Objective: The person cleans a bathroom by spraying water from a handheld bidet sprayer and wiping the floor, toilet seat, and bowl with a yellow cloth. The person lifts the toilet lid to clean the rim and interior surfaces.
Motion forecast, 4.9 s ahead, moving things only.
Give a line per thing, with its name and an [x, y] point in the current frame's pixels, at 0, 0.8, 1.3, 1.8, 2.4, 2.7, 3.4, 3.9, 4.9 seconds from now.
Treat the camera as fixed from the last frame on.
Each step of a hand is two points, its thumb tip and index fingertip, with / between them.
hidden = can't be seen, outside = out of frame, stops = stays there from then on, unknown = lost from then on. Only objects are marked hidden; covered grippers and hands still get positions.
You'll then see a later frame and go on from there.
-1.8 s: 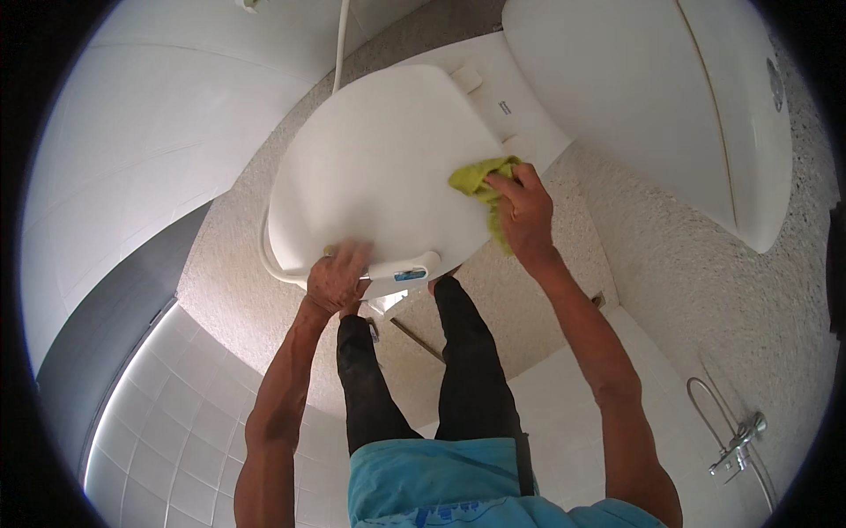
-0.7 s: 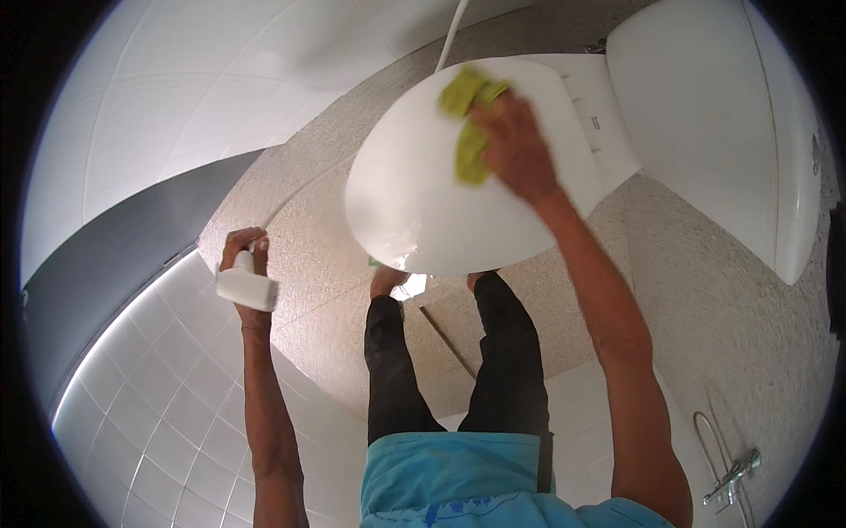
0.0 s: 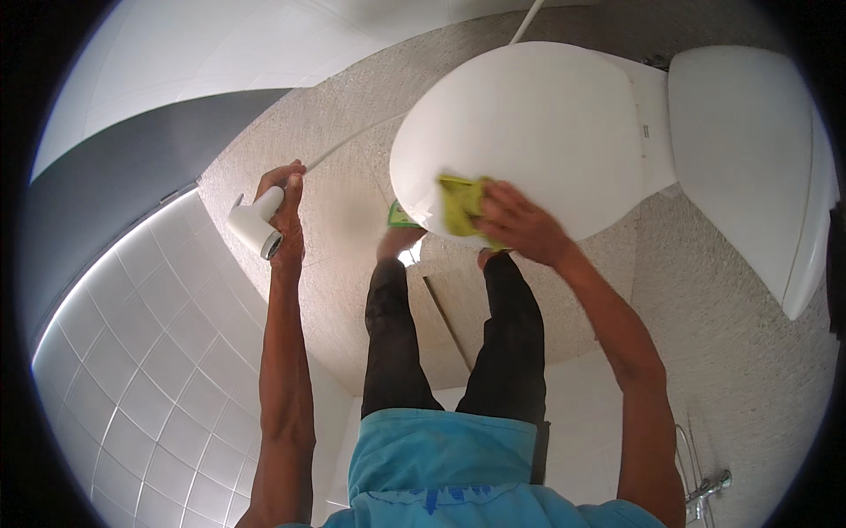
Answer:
yellow cloth: [463, 205] [484, 242] [512, 177] [609, 56] [583, 39] [617, 58] [547, 21] [644, 132] [635, 196]
white handheld bidet sprayer with hose: [256, 222] [266, 227] [356, 169] [357, 176] [352, 176] [355, 177] [343, 177] [337, 171] [328, 164]
left hand: [298, 176]/[297, 167] [305, 184]/[310, 177] [387, 134]/[392, 141] [383, 137]/[387, 146] [381, 136]/[387, 144] [382, 138]/[386, 147] [378, 136]/[383, 148] [374, 136]/[381, 148] [367, 132]/[378, 143]
right hand: [495, 230]/[480, 212] [485, 266]/[481, 262] [510, 219]/[497, 193] [582, 102]/[586, 59] [580, 53]/[580, 30] [611, 61]/[615, 53] [543, 63]/[538, 42] [621, 152]/[643, 125] [618, 210]/[633, 197]

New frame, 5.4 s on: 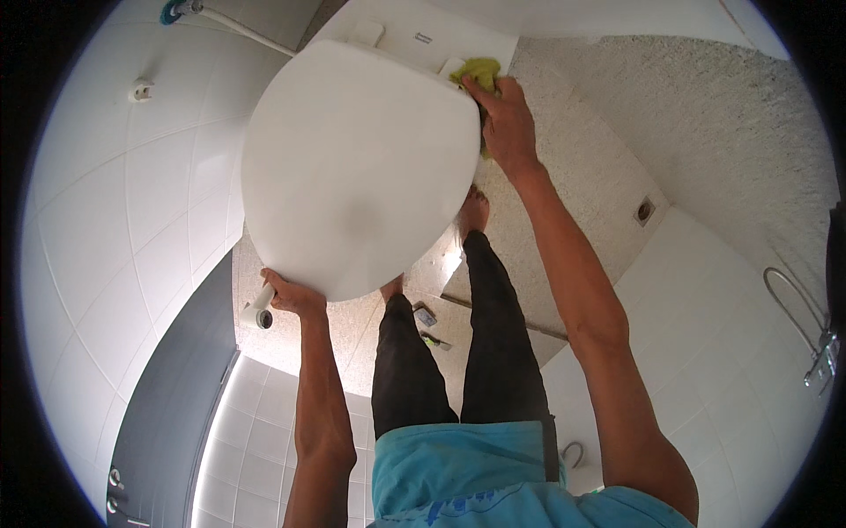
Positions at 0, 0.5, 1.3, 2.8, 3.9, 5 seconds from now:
yellow cloth: [478, 74] [458, 56] [433, 60] [491, 72] [348, 19] [455, 45]
white handheld bidet sprayer with hose: [258, 309] [257, 312] [263, 311] [263, 312] [272, 312] [281, 309]
right hand: [489, 107]/[467, 81] [473, 83]/[447, 71] [453, 47]/[423, 39] [512, 97]/[495, 68] [376, 16]/[361, 11] [475, 49]/[474, 46]

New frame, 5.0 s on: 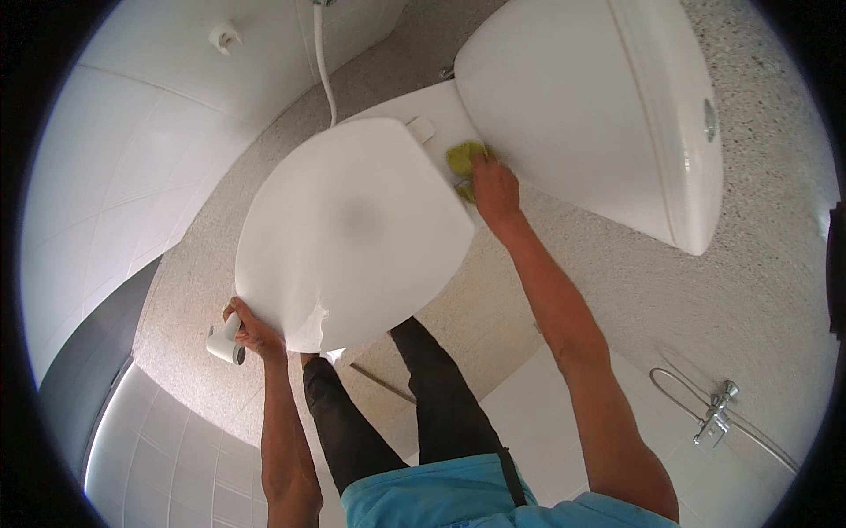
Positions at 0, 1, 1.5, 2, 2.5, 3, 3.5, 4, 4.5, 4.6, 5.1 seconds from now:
yellow cloth: [465, 161] [625, 244] [388, 138] [246, 278] [252, 230] [245, 263] [388, 317] [479, 302] [435, 221] [458, 185] [383, 168]
white handheld bidet sprayer with hose: [226, 341] [199, 402] [195, 427] [195, 433] [202, 429] [201, 427] [189, 425] [202, 294] [296, 239] [298, 242] [289, 245]
left hand: [234, 300]/[243, 303] [200, 364]/[201, 355] [194, 381]/[194, 368] [190, 390]/[191, 377] [195, 384]/[199, 370] [195, 385]/[200, 372] [190, 387]/[197, 377] [218, 302]/[211, 290] [276, 233]/[270, 202] [278, 234]/[271, 202] [280, 227]/[264, 201]
right hand: [479, 172]/[479, 168] [643, 256]/[641, 221] [395, 177]/[384, 143] [263, 275]/[247, 275] [276, 226]/[261, 226] [265, 276]/[263, 275] [390, 349]/[392, 342] [487, 301]/[483, 292] [402, 258]/[421, 221] [420, 225]/[445, 187] [371, 220]/[372, 181]

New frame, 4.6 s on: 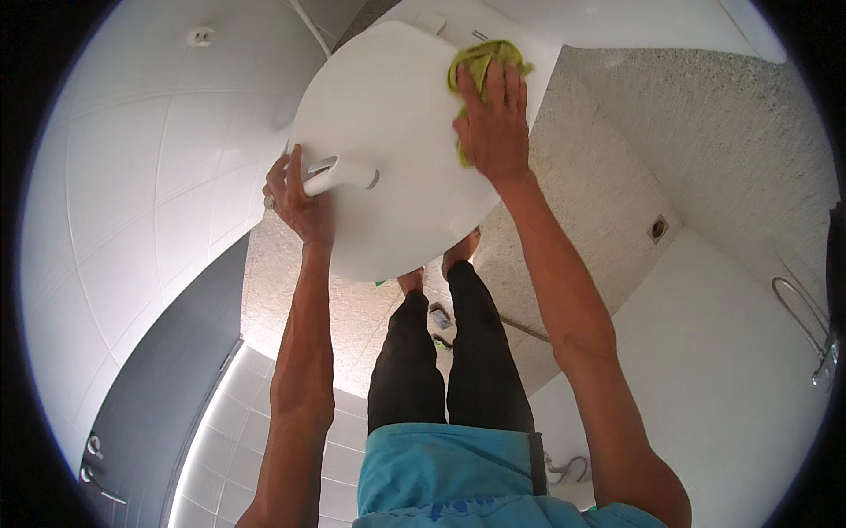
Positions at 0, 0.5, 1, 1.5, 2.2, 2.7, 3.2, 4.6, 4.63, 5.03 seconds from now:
yellow cloth: [481, 69] [393, 78] [504, 177] [505, 188] [421, 259] [495, 150] [521, 131] [356, 257] [348, 259] [285, 254]
white handheld bidet sprayer with hose: [340, 176] [333, 181] [333, 184] [333, 177] [296, 155] [284, 147] [274, 149] [228, 305] [230, 310] [261, 330]
left hand: [320, 175]/[300, 147] [320, 168]/[296, 150] [322, 167]/[298, 154] [322, 169]/[299, 150] [303, 159]/[284, 147] [303, 150]/[278, 145] [293, 152]/[270, 148] [248, 274]/[251, 270] [249, 281]/[252, 277] [282, 301]/[279, 293]
right hand: [460, 122]/[466, 73] [402, 131]/[385, 91] [494, 174]/[525, 147] [509, 183]/[522, 169] [404, 262]/[428, 253] [506, 148]/[504, 141] [499, 144]/[508, 133] [362, 261]/[354, 246] [354, 262]/[346, 248] [290, 247]/[287, 242]

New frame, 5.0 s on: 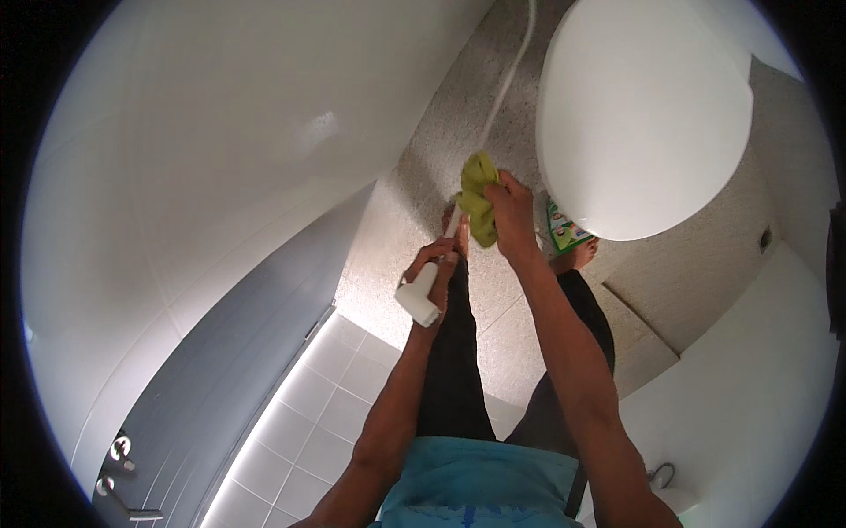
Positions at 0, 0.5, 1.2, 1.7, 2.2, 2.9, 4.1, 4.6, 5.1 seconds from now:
yellow cloth: [478, 195] [423, 137] [400, 151] [417, 122] [410, 129] [412, 129] [410, 128] [415, 89] [424, 99]
white handheld bidet sprayer with hose: [419, 296] [506, 326] hidden hidden hidden hidden hidden hidden hidden
left hand: [456, 259]/[452, 249] [497, 298]/[502, 278] [489, 280]/[503, 273] [504, 284]/[511, 276] [506, 282]/[511, 273] [482, 267]/[499, 261] unknown
right hand: [490, 187]/[480, 181] [418, 140]/[425, 123] [403, 135]/[408, 114] [404, 133]/[414, 109] [403, 133]/[416, 111] [407, 137]/[420, 113] [407, 126]/[417, 107] [413, 101]/[422, 82] [420, 95]/[429, 75]

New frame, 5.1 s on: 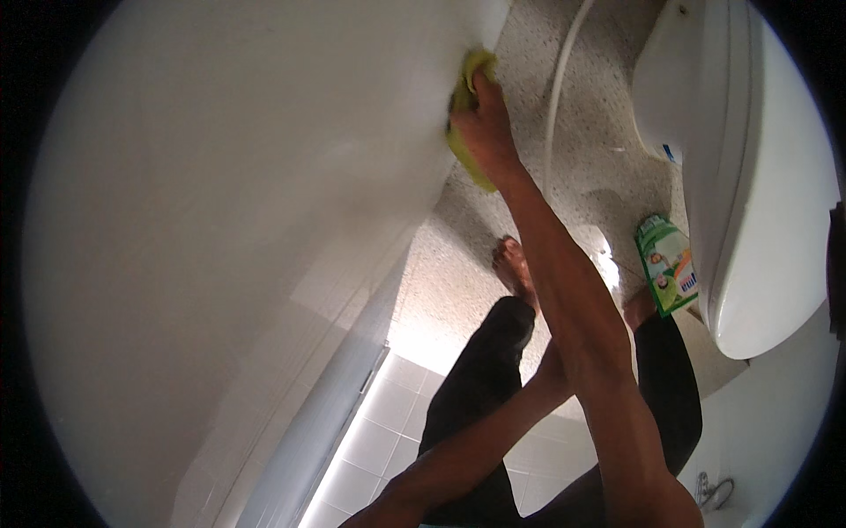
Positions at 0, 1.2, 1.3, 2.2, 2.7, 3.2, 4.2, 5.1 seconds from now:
yellow cloth: [467, 110] [442, 156] [438, 203] [445, 173] [455, 172] [455, 147] [458, 145] [474, 170]
right hand: [460, 105]/[467, 72] [446, 171]/[438, 139] [451, 191]/[442, 171] [447, 161]/[445, 152] [449, 150]/[453, 128] [450, 149]/[450, 126] [451, 161]/[453, 132] [478, 181]/[468, 165]

